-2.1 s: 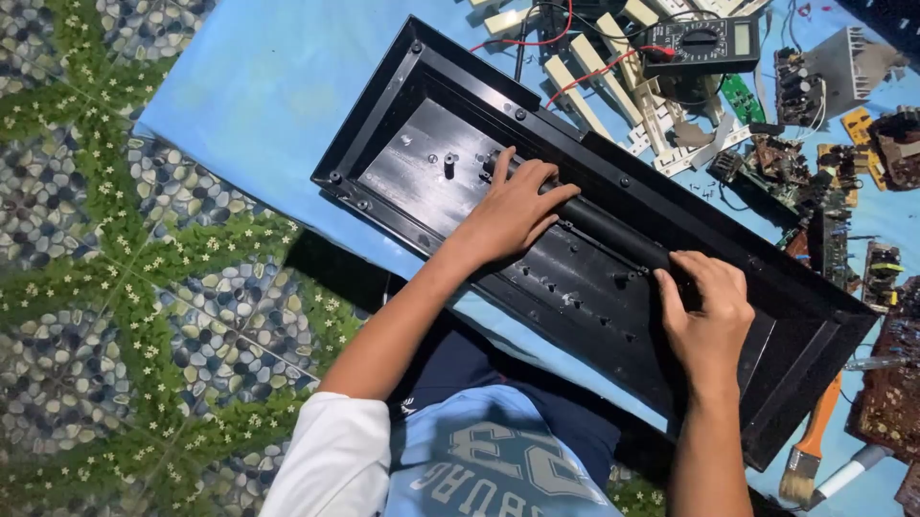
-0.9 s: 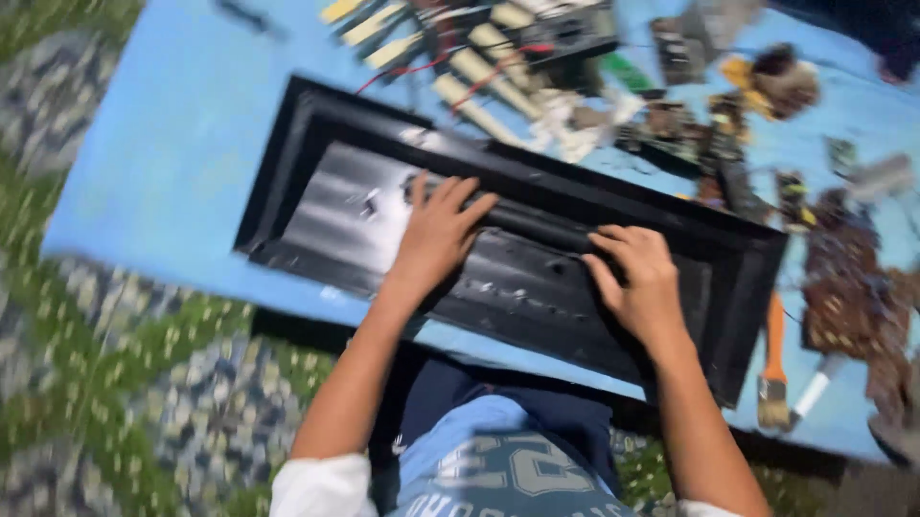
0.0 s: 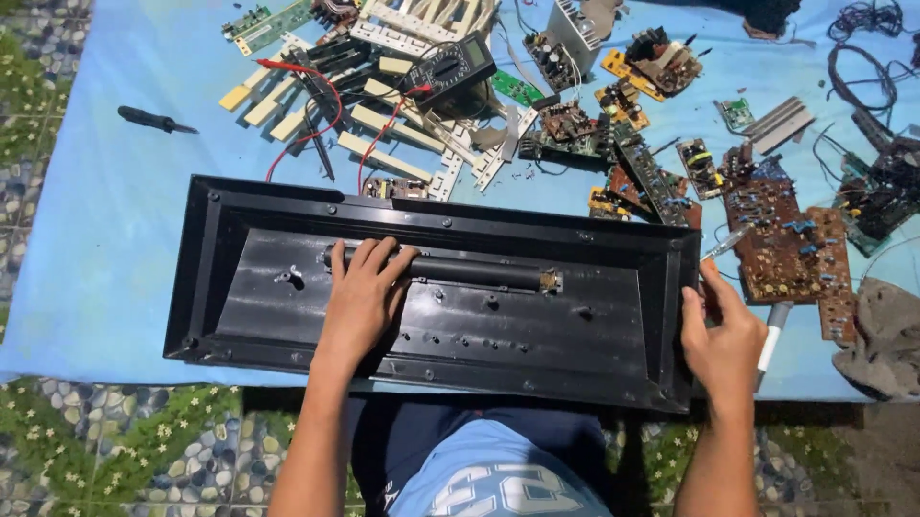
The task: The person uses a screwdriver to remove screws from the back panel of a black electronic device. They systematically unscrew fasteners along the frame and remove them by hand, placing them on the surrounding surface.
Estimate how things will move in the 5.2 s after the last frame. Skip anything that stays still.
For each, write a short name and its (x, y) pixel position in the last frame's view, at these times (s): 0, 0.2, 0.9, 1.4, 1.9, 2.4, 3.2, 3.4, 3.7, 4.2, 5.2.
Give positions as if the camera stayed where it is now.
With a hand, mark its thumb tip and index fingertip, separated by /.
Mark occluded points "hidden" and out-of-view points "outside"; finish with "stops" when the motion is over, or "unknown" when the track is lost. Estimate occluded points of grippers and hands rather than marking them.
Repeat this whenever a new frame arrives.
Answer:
right hand: (692, 295)/(708, 265) (689, 291)/(704, 264) (680, 285)/(695, 262) (685, 279)/(696, 255) (587, 196)/(584, 182) (542, 172)/(531, 166) (537, 210)/(531, 199) (519, 261)/(512, 256) (512, 261)/(510, 261) (512, 247)/(517, 257) (514, 254)/(507, 259)

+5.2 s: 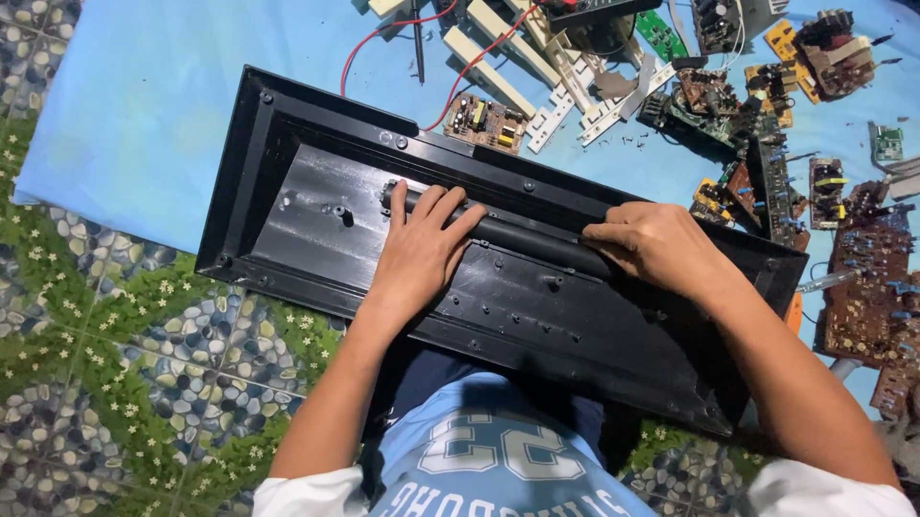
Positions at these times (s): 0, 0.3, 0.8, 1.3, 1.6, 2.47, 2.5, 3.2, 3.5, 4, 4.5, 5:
clear-handled screwdriver: (829, 281) (829, 281) (829, 281) (829, 281) (829, 281) (827, 283) (827, 280) (680, 232) (657, 233) (638, 232) stops
right hand: (603, 234)/(590, 235) (603, 233)/(591, 236) (602, 235)/(589, 234) (599, 233)/(592, 240) (594, 239)/(597, 251) (801, 274)/(860, 271) (803, 273)/(864, 268) (669, 236)/(722, 201) (646, 234)/(678, 200) (629, 231)/(653, 200) stops

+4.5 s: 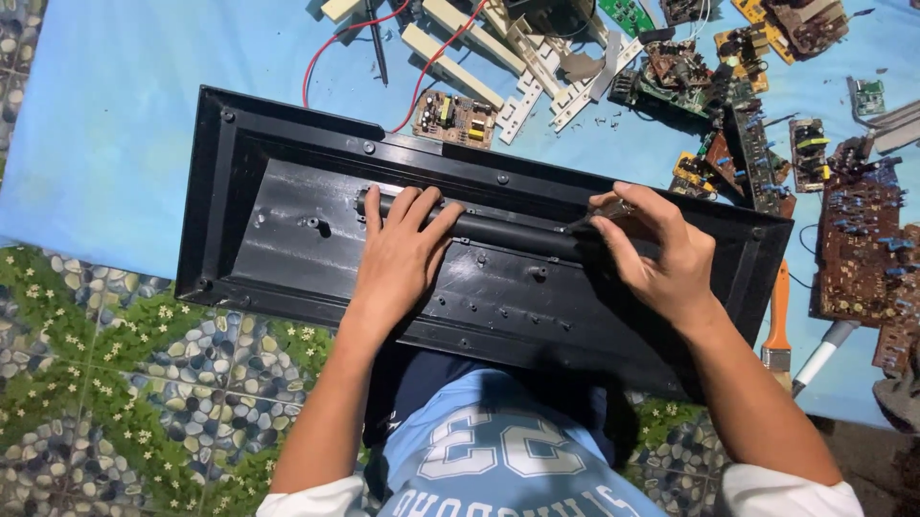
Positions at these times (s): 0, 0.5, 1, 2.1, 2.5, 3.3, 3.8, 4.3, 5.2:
clear-handled screwdriver: (608, 211) (607, 212) (604, 212) (604, 214) (598, 211) (590, 218) stops
right hand: (599, 211)/(618, 177) (598, 212)/(616, 180) (599, 219)/(612, 183) (595, 216)/(608, 187) (590, 206)/(592, 178) (578, 215)/(568, 180) (579, 217)/(569, 175) stops

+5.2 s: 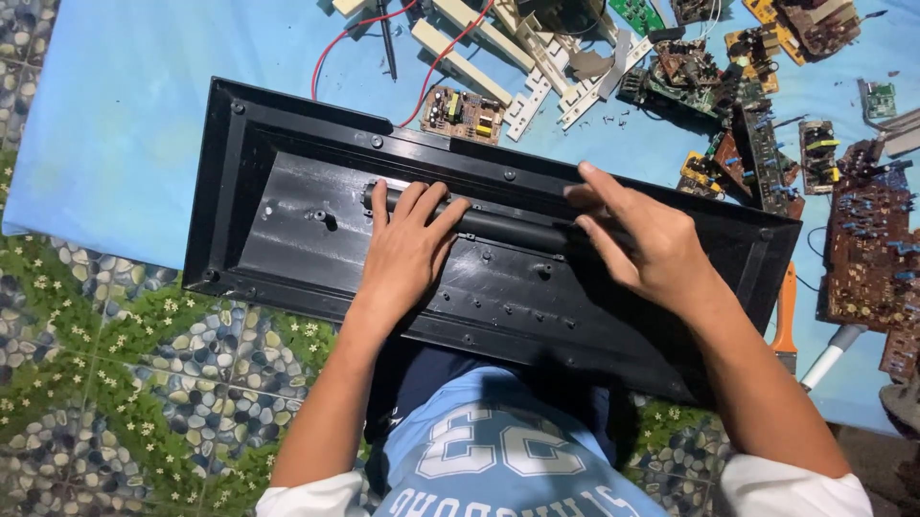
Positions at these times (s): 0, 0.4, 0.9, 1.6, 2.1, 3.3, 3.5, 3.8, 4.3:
right hand: (584, 213)/(580, 164) (585, 210)/(585, 163) (585, 208)/(588, 166) (584, 213)/(583, 176) (583, 210)/(583, 171) (583, 210)/(589, 183) (580, 206)/(586, 166) stops

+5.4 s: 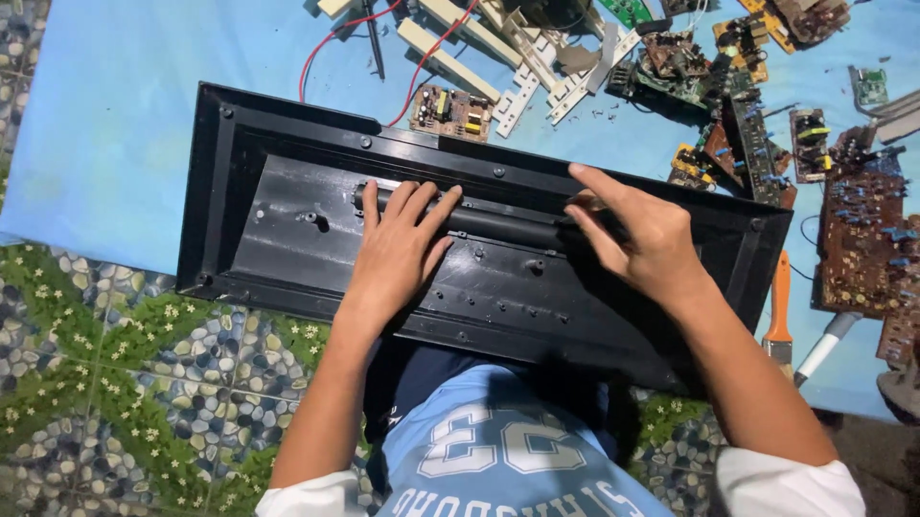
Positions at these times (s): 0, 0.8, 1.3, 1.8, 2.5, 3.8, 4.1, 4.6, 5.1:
clear-handled screwdriver: (589, 204) (592, 201) (676, 164) (624, 96) (634, 118) (594, 276) (590, 284) (589, 280) (663, 260)
left hand: (448, 240)/(457, 192) (426, 248)/(427, 187) (428, 248)/(419, 190) stops
right hand: (578, 204)/(574, 165) (577, 200)/(578, 157) (664, 159)/(716, 81) (608, 113)/(614, 87) (612, 120)/(610, 105) (573, 260)/(564, 257) (566, 265)/(556, 256) (582, 278)/(564, 243) (642, 258)/(651, 230)

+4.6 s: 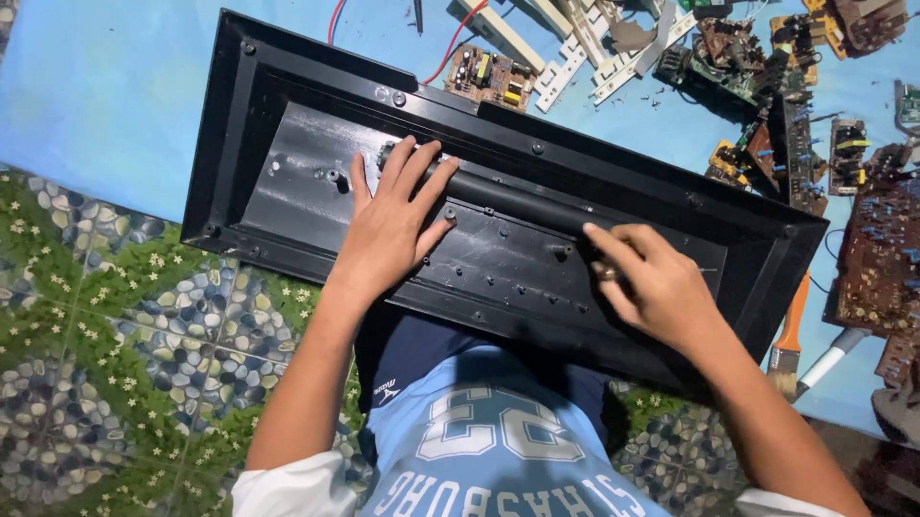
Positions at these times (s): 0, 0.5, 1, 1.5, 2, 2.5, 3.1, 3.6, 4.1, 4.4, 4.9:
clear-handled screwdriver: (612, 270) (706, 259) (647, 255) (646, 257) (639, 253) (631, 253) (636, 244) (638, 241) (642, 232) (637, 223) (639, 224)
right hand: (605, 267)/(592, 229) (682, 254)/(699, 226) (626, 244)/(643, 220) (625, 244)/(640, 221) (621, 242)/(635, 219) (611, 242)/(631, 216) (618, 231)/(641, 203) (625, 227)/(649, 201) (628, 225)/(657, 176) (622, 215)/(656, 170) (622, 217)/(649, 170)

